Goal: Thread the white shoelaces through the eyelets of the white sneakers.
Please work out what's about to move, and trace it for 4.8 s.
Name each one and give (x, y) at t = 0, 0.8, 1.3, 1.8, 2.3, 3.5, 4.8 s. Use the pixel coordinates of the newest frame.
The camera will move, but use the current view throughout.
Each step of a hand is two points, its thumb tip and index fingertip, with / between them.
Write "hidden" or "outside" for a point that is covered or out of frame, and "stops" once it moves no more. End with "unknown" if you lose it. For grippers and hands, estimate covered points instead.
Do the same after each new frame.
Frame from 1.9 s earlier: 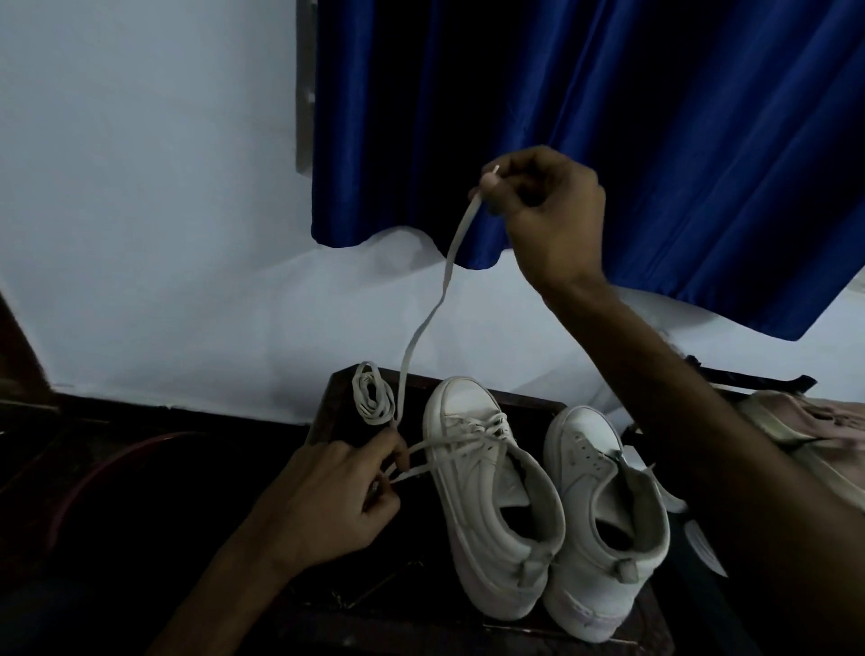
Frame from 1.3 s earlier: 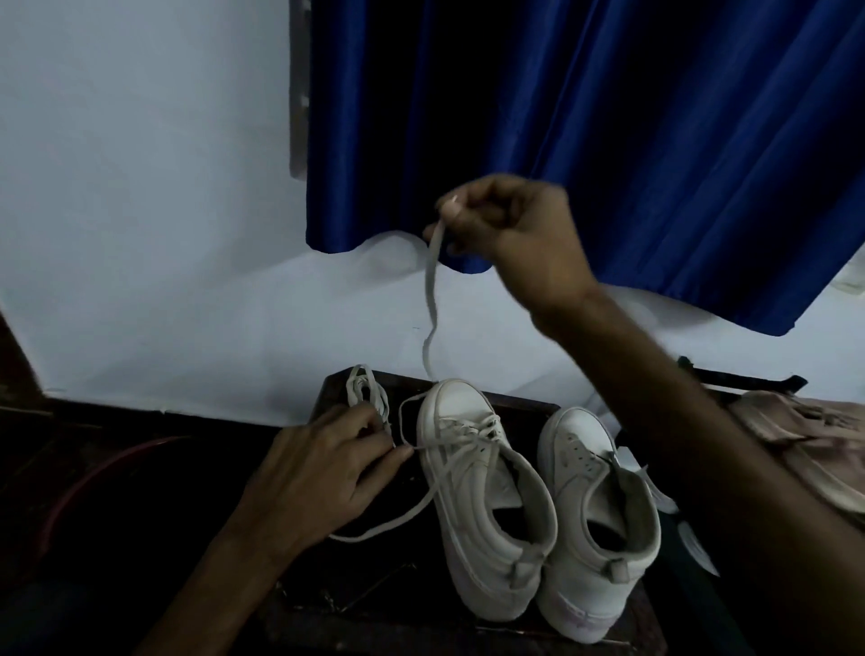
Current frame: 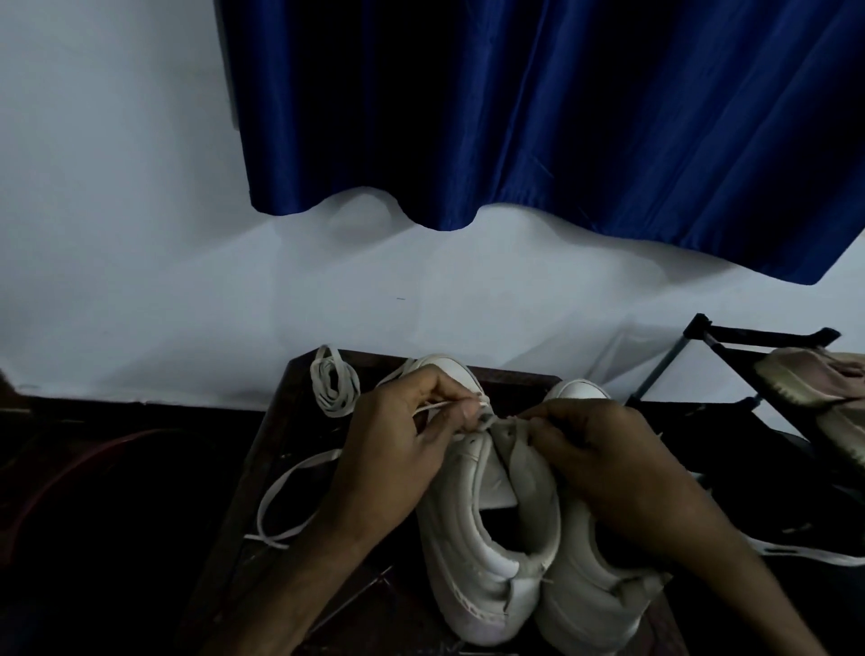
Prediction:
white sneaker: (487, 500) (484, 512) (469, 511) (485, 520) (489, 516) (483, 516) (482, 514)
long white shoelace: (439, 406) (472, 421) (478, 419) (507, 448) (505, 443) (506, 449) (468, 431)
left hand: (474, 405)/(479, 410) (504, 433)/(486, 409) (495, 429)/(468, 413) (507, 483)/(480, 434) (519, 474)/(511, 413) (519, 481)/(511, 420) (522, 483)/(438, 360)
right hand: (529, 424)/(506, 430) (524, 425)/(502, 437) (500, 450)/(498, 448) (568, 453)/(563, 460) (527, 455)/(538, 462) (540, 439)/(558, 455) (486, 436)/(504, 445)

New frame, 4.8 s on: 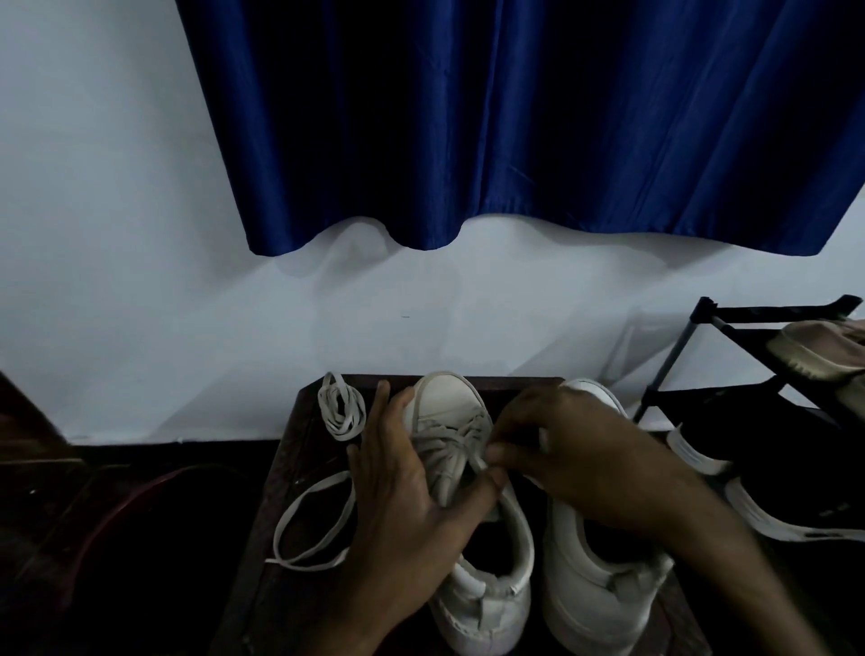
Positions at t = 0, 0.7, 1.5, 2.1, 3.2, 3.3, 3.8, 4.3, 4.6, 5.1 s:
white sneaker: (476, 521) (469, 514) (471, 513) (471, 513) (467, 500) stops
long white shoelace: (457, 442) (457, 437) (451, 437) (454, 438) (519, 329) (547, 329) (510, 428) (516, 413) (435, 439) (419, 446)
left hand: (509, 488)/(422, 377) (444, 467)/(394, 415) (431, 454)/(436, 458) (410, 441)/(423, 459) (576, 182)/(604, 227) (542, 209)/(596, 270) (504, 338)/(493, 354) (515, 414)/(481, 374) (345, 473)/(355, 457) (299, 584)/(292, 567)
right hand: (472, 446)/(496, 452) (491, 441)/(503, 451) (486, 444)/(512, 460) (485, 433)/(506, 456) (587, 41)/(515, 38) (648, 63)/(586, 42) (587, 303)/(582, 339) (526, 398)/(522, 409) (521, 453)/(510, 434) (534, 446)/(526, 435)

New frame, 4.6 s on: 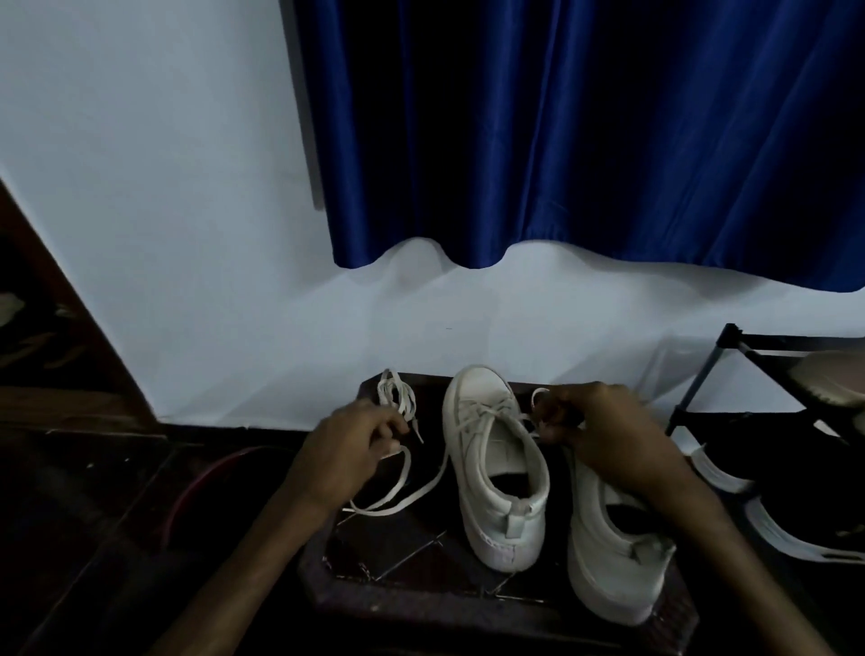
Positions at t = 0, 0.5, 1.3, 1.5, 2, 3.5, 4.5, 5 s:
long white shoelace: (473, 422) (460, 426) (468, 402) (472, 396) (479, 395) (518, 409) (519, 419) (506, 419)
left hand: (401, 444)/(410, 431) (364, 524)/(360, 508) (447, 352)/(449, 354) (457, 354)/(455, 357) (476, 372)/(485, 371) (525, 409)/(504, 422) (519, 438)/(508, 421) (516, 438)/(504, 416)
right hand: (543, 438)/(535, 422) (554, 433)/(548, 425) (469, 365)/(463, 369) (471, 366)/(472, 363) (490, 368)/(495, 354) (525, 413)/(524, 425) (540, 413)/(551, 425) (508, 423)/(527, 429)

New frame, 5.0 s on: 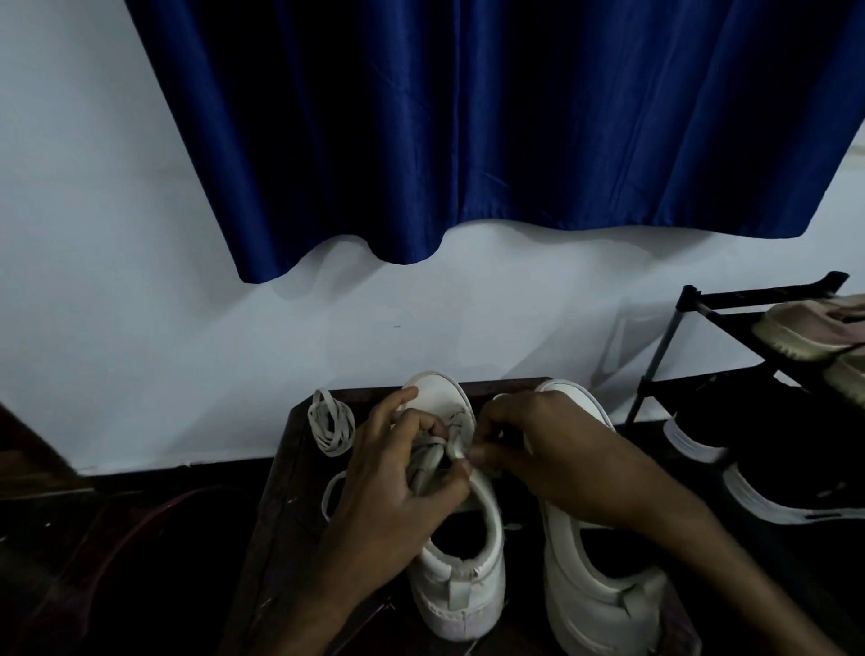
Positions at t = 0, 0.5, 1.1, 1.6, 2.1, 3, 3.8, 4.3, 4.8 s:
white sneaker: (457, 511) (452, 509) (447, 508) (445, 512) (449, 510) (418, 510) (405, 518) stops
long white shoelace: (453, 444) (447, 444) (464, 444) (469, 456) (476, 455) (449, 444) (408, 430) (419, 425) (427, 440)
left hand: (466, 469)/(452, 439) (468, 467)/(465, 419) (474, 469)/(465, 425) (478, 476)/(463, 428) (479, 482)/(419, 401) (399, 452)/(385, 412) (369, 349)/(416, 373) (419, 357)/(430, 370) (410, 450)/(397, 454)
right hand: (456, 449)/(480, 452) (449, 449)/(471, 451) (474, 436)/(482, 430) (554, 475)/(546, 462) (555, 507)/(565, 506) (491, 440)/(503, 438) (469, 387)/(385, 385) (413, 340)/(404, 347) (399, 391)/(405, 377)

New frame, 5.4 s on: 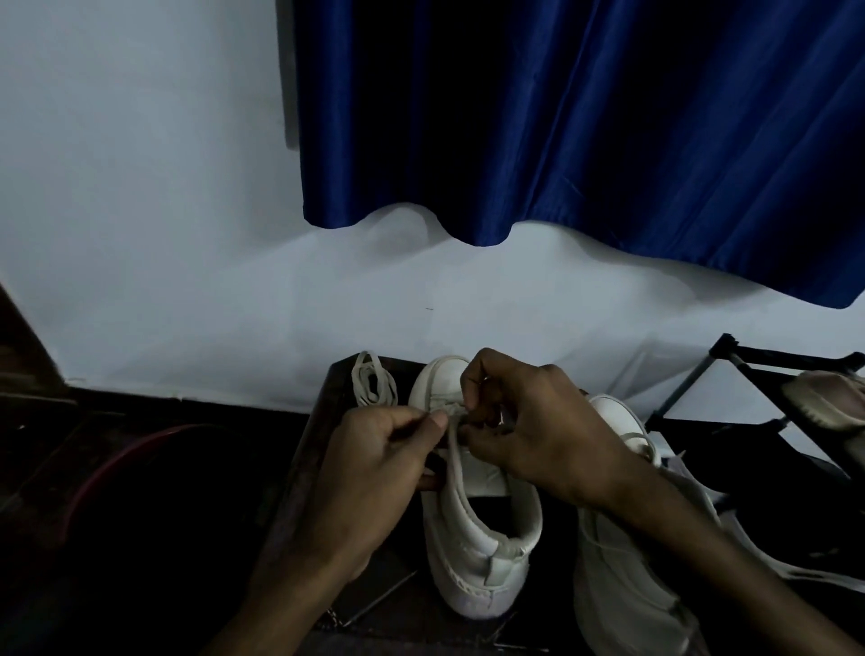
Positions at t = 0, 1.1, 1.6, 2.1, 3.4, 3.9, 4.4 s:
long white shoelace: (451, 411) (468, 421) (473, 417) (462, 420) (713, 182) (800, 133) (775, 97)
left hand: (445, 415)/(465, 420) (472, 430)/(467, 443) (480, 439)/(427, 443) (373, 373)/(385, 403) unknown
right hand: (467, 434)/(474, 408) (480, 466)/(493, 407) (491, 466)/(510, 396) (489, 465)/(511, 395) outside outside unknown

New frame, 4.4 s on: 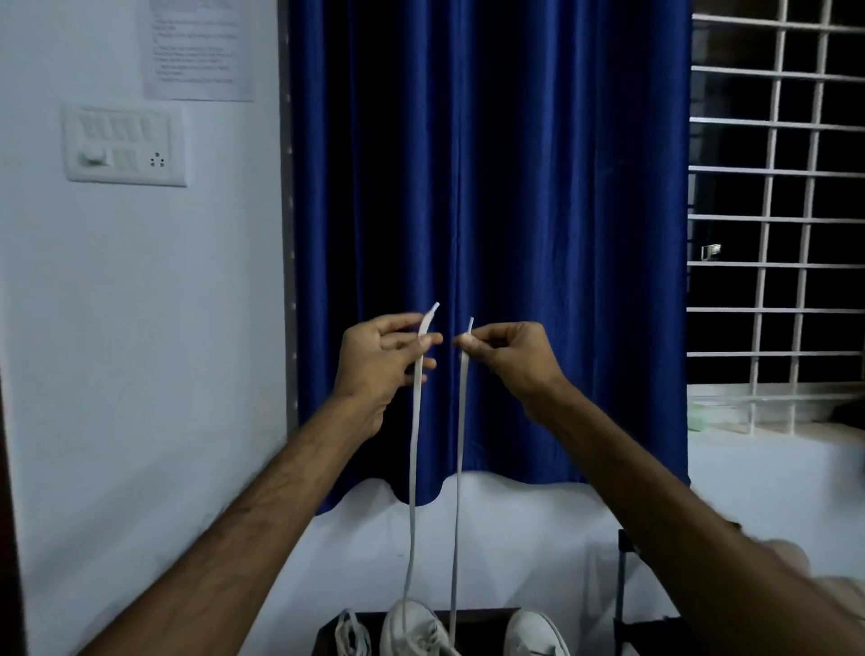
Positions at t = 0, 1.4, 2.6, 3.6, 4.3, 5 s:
white sneaker: (415, 636) (415, 636) outside outside outside outside
long white shoelace: (435, 494) (446, 494) outside (425, 648) (407, 631) (428, 567)
left hand: (431, 337)/(422, 318) (439, 352)/(466, 368) (392, 515)/(410, 548) (427, 650)/(402, 639) (406, 576)/(395, 573) (378, 524)/(390, 542)
right hand: (461, 339)/(458, 343) (445, 329)/(435, 342) (453, 651)/(451, 635) (471, 638)/(468, 645) (423, 593)/(420, 606) (413, 499)/(419, 537)

